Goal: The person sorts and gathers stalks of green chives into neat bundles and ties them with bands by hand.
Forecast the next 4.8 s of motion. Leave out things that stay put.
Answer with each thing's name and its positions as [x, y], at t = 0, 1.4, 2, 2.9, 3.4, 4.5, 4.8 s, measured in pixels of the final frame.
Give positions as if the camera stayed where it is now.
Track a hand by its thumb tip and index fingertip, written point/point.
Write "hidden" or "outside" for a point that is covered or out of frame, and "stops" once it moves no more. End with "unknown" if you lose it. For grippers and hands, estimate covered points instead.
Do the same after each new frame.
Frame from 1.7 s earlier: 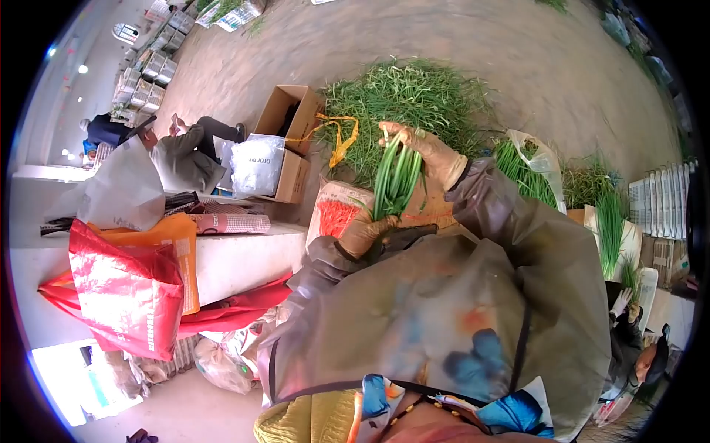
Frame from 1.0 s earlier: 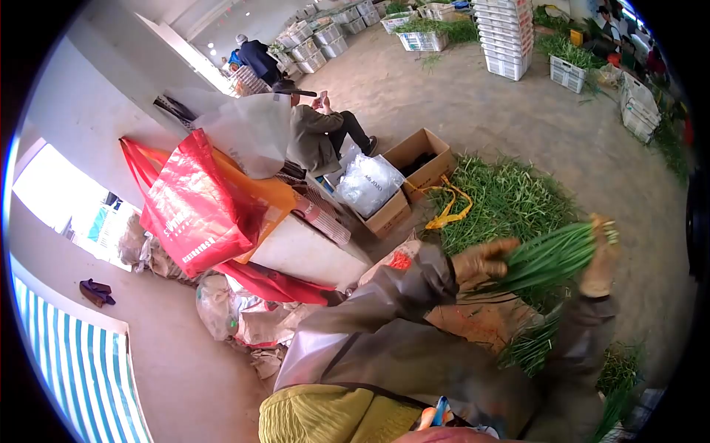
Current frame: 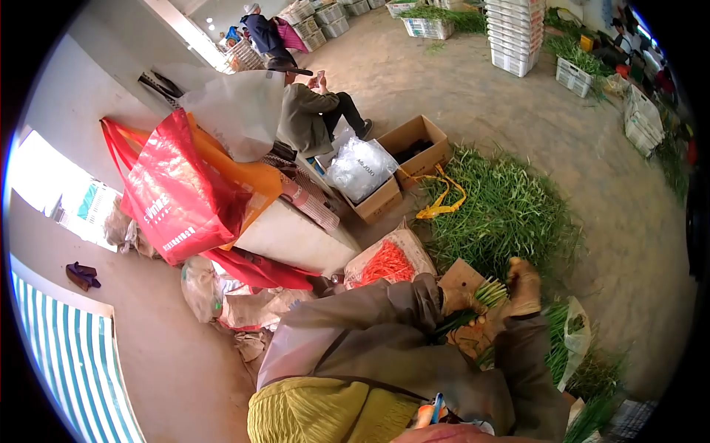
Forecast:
bunch of green chives: [472, 308] [468, 249] [456, 296] [452, 330] [466, 328] [481, 356] [487, 349]
red tying band: hidden hidden hidden hidden [449, 293] [453, 308] [462, 301]
left hand: [486, 313]/[484, 316] [460, 242]/[470, 225] [453, 289]/[472, 276] [471, 304]/[477, 303] [480, 308]/[485, 307] [449, 301]/[448, 297] [464, 307]/[463, 302]
right hand: [520, 264]/[515, 264] [483, 302]/[521, 272] [438, 332]/[433, 310] [463, 285]/[459, 288] [500, 310]/[500, 305] [476, 352]/[481, 348] [483, 344]/[487, 340]

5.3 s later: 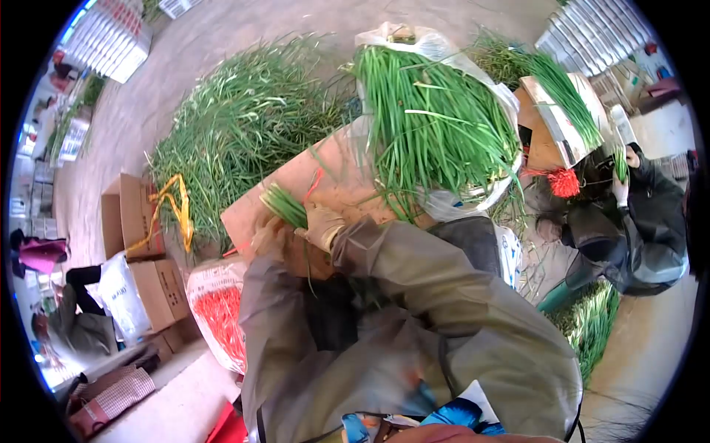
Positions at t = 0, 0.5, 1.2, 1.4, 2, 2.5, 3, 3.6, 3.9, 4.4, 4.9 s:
bunch of green chives: [302, 219] [332, 239] [304, 215] stops
large heap of green chives: [433, 122] [429, 113] [416, 106] [441, 98] [447, 115] [439, 115] [435, 114] [425, 107] [440, 120] [468, 115] [479, 123]
left hand: [283, 230]/[280, 218] [331, 248]/[324, 234] [457, 119]/[439, 104] [490, 127]/[478, 117] [479, 143]/[468, 143] [482, 165]/[466, 147] [405, 192]/[399, 178] [390, 229]/[391, 218] [426, 167]/[413, 144] [449, 89]/[435, 77] [425, 90]/[415, 81]
right hand: [309, 221]/[312, 206] [414, 97]/[422, 69] [429, 92]/[433, 86] [455, 69]/[445, 69] [489, 103]/[490, 91] [454, 98]/[452, 70] [437, 88]/[434, 59] [423, 79]/[426, 57] [446, 80]/[453, 63] [467, 88]/[459, 57] [482, 85]/[468, 42]

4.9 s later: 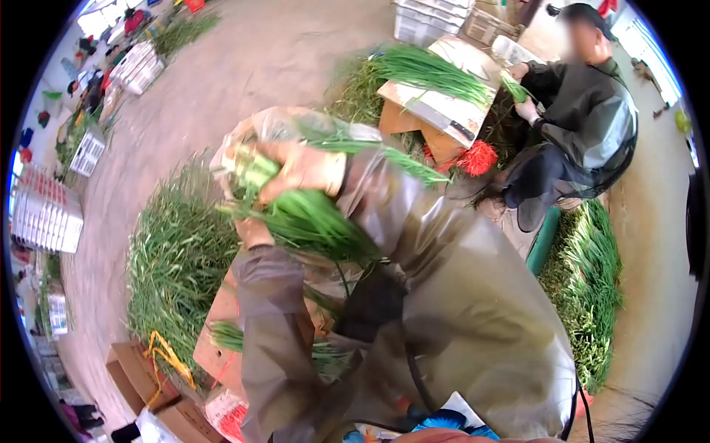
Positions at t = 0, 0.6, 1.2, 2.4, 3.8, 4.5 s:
large heap of green chives: [311, 210] [349, 213] [304, 275] [325, 278] stops
bunch of green chives: hidden [271, 300] [278, 433] outside outside outside
left hand: [262, 200]/[255, 193] [300, 312]/[276, 262] outside/[286, 438] outside outside outside
right hand: [264, 201]/[241, 157] [229, 220]/[226, 198] [334, 241]/[327, 229] [319, 442]/[294, 414] outside outside/[335, 441]

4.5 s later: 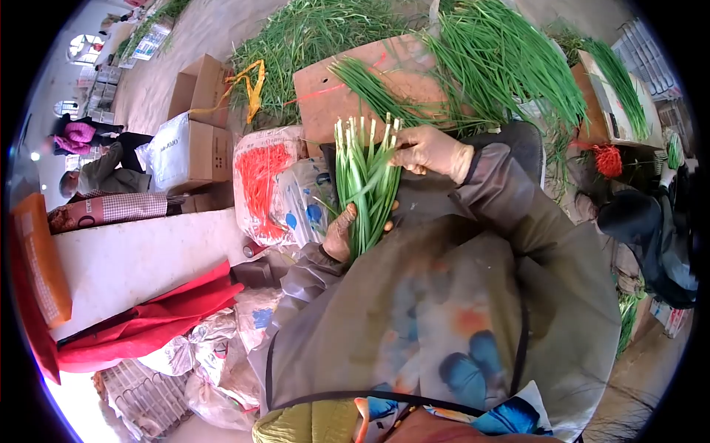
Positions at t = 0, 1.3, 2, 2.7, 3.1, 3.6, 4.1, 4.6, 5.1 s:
left hand: [350, 204]/[384, 194] [351, 226]/[369, 202] [349, 231]/[364, 201] [349, 198]/[349, 181] [343, 172]/[343, 156] [348, 168]/[337, 158] [309, 157]/[313, 152] [337, 144]/[355, 139] [338, 146]/[332, 139]
right hand: [389, 160]/[393, 159] [400, 162]/[402, 127] [447, 172]/[444, 149] [373, 141]/[364, 127] [377, 138]/[367, 127] [358, 145]/[352, 130] [376, 140]/[372, 133] [347, 127]/[348, 125] [377, 106]/[377, 109]

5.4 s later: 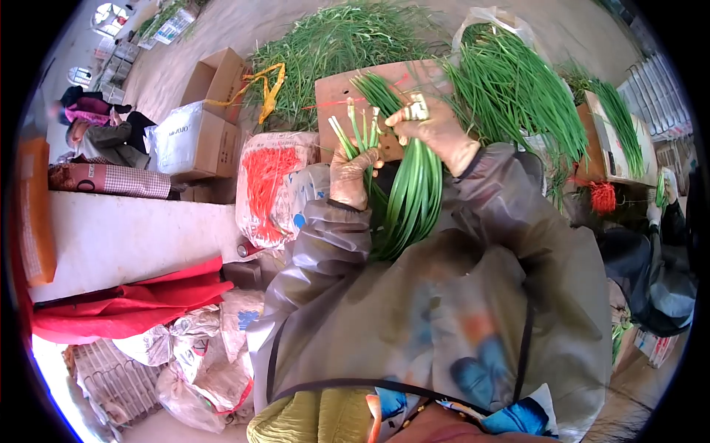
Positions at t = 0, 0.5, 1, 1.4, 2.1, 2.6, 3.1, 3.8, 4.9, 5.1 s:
bunch of green chives: [383, 97] [383, 97] [383, 97] [383, 97] [383, 97] [383, 97] [383, 97] [372, 74] [369, 105] [369, 105]
bunch of green chives: [406, 186] [411, 184] [447, 42] [413, 140] [403, 123] [399, 176] [358, 107] [358, 99] [357, 113] [357, 113]
small bunch of green chives: hidden hidden hidden hidden hidden hidden hidden hidden [406, 86] [415, 98]
left hand: [373, 151]/[368, 144] [388, 147]/[394, 144] [346, 133]/[360, 128] [383, 114]/[399, 124] [381, 104]/[362, 52] [400, 142]/[409, 138] [353, 93]/[353, 89] [365, 115]/[349, 102] [416, 93]/[420, 92] [425, 103]/[428, 107]
right hand: [398, 132]/[393, 120] [398, 132]/[392, 112] outside [366, 97]/[364, 86] [386, 45]/[375, 54] [360, 117]/[360, 93] [354, 120]/[363, 101] [376, 111]/[382, 95] [420, 63]/[418, 51] [418, 72]/[417, 70]

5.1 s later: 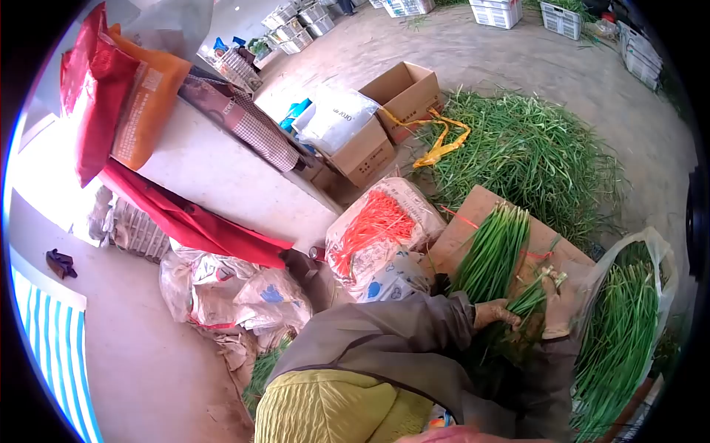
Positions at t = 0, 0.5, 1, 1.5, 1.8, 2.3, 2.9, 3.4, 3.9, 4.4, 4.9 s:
small bunch of green chives: [521, 305] [532, 313] [524, 307] [516, 318] [515, 319] [510, 311] [492, 309] [496, 317] [491, 327] [472, 369] [463, 373]
left hand: [519, 323]/[519, 325] [526, 328]/[525, 329] [522, 318]/[520, 324] [517, 325]/[518, 330] [508, 330]/[519, 328] [514, 315]/[519, 326] [496, 312]/[507, 319] [498, 317]/[514, 307] [491, 339]/[506, 330] [468, 385]/[490, 380] [467, 375]/[477, 374]
right hand: [548, 281]/[552, 273] [579, 281]/[577, 274] [619, 296]/[621, 291] [547, 309]/[549, 304] [547, 313]/[544, 309] [524, 310]/[524, 304] [626, 306]/[625, 296] [576, 312]/[567, 309] [573, 337]/[582, 334] [508, 360]/[517, 350] [490, 376]/[508, 356]

